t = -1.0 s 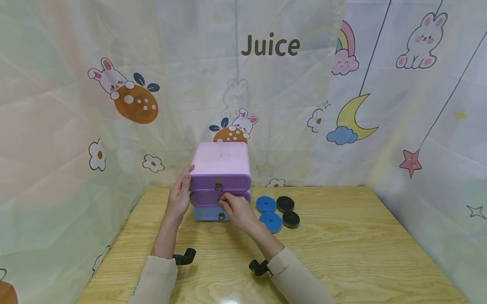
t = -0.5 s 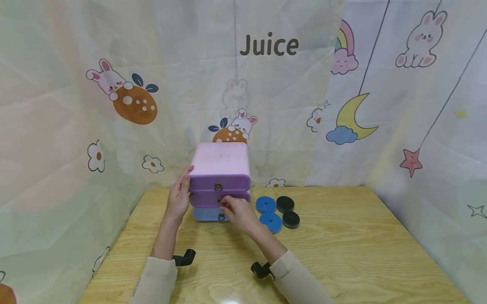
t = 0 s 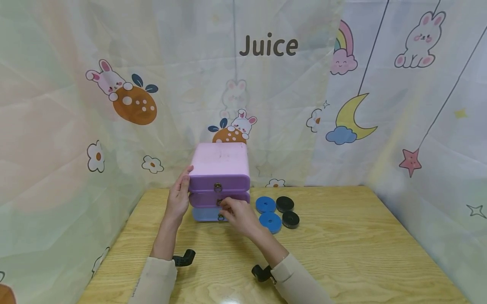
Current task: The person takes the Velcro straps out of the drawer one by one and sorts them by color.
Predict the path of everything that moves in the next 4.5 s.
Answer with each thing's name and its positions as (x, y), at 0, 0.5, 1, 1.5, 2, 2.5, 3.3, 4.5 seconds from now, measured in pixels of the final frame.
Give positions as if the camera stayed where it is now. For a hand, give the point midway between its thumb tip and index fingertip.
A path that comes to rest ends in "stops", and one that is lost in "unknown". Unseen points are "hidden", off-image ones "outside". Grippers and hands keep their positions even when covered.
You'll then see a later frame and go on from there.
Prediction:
right hand: (221, 211) (220, 218) (222, 229) (223, 234) (222, 233) (222, 226) (223, 227) (222, 232)

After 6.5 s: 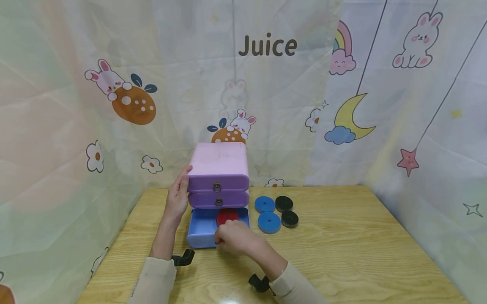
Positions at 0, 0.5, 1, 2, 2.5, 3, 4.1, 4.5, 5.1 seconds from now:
red Velcro strap roll: (228, 217) (228, 217) (228, 217) (223, 221) (224, 221) (224, 221) (225, 222) (233, 223) (250, 215)
right hand: (223, 248) (219, 255) (218, 256) (217, 224) (221, 225) (223, 230) (227, 231) (236, 228) (253, 219)

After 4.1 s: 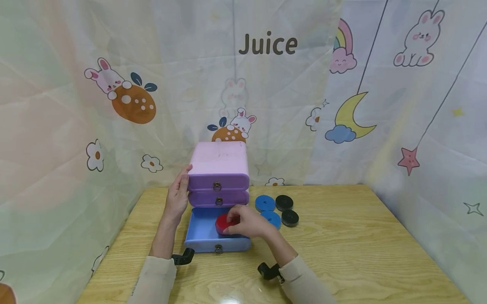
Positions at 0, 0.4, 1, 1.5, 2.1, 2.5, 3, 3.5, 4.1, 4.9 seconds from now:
red Velcro strap roll: (225, 221) (233, 222) (250, 214) (261, 206) (272, 197) (289, 191) (294, 194) (299, 196) (301, 199) (301, 202)
right hand: (227, 230) (236, 227) (253, 218) (261, 210) (271, 200) (287, 195) (294, 197) (299, 200) (302, 203) (303, 205)

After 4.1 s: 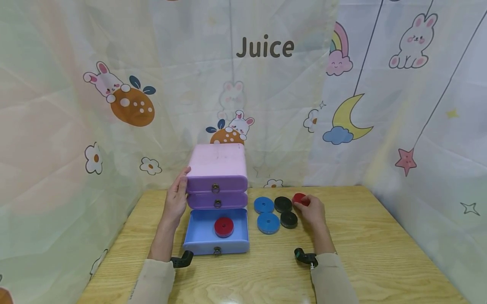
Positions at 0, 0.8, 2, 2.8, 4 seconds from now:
right hand: (301, 204) (301, 206) (278, 186) (258, 189) (232, 202)

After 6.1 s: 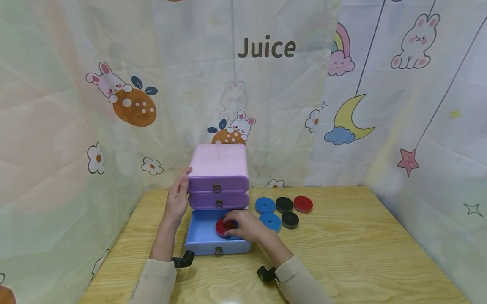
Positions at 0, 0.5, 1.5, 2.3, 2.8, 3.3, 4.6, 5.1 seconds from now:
red Velcro strap roll: (224, 226) (224, 227) (230, 222) (256, 213) (273, 203) (279, 199) (308, 211) (309, 217)
right hand: (225, 231) (226, 234) (232, 228) (259, 219) (274, 211) (280, 205) (310, 216) (312, 224)

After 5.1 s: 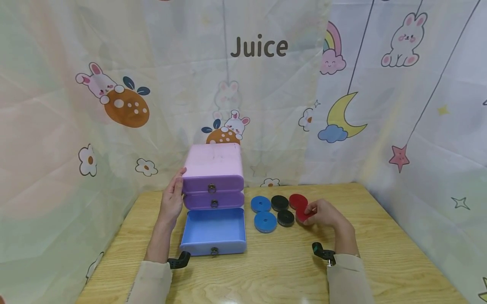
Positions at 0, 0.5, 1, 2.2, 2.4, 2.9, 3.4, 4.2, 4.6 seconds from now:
right hand: (307, 221) (306, 223) (306, 220) (268, 194) (259, 193) (247, 197) (233, 205) (217, 220) (212, 228)

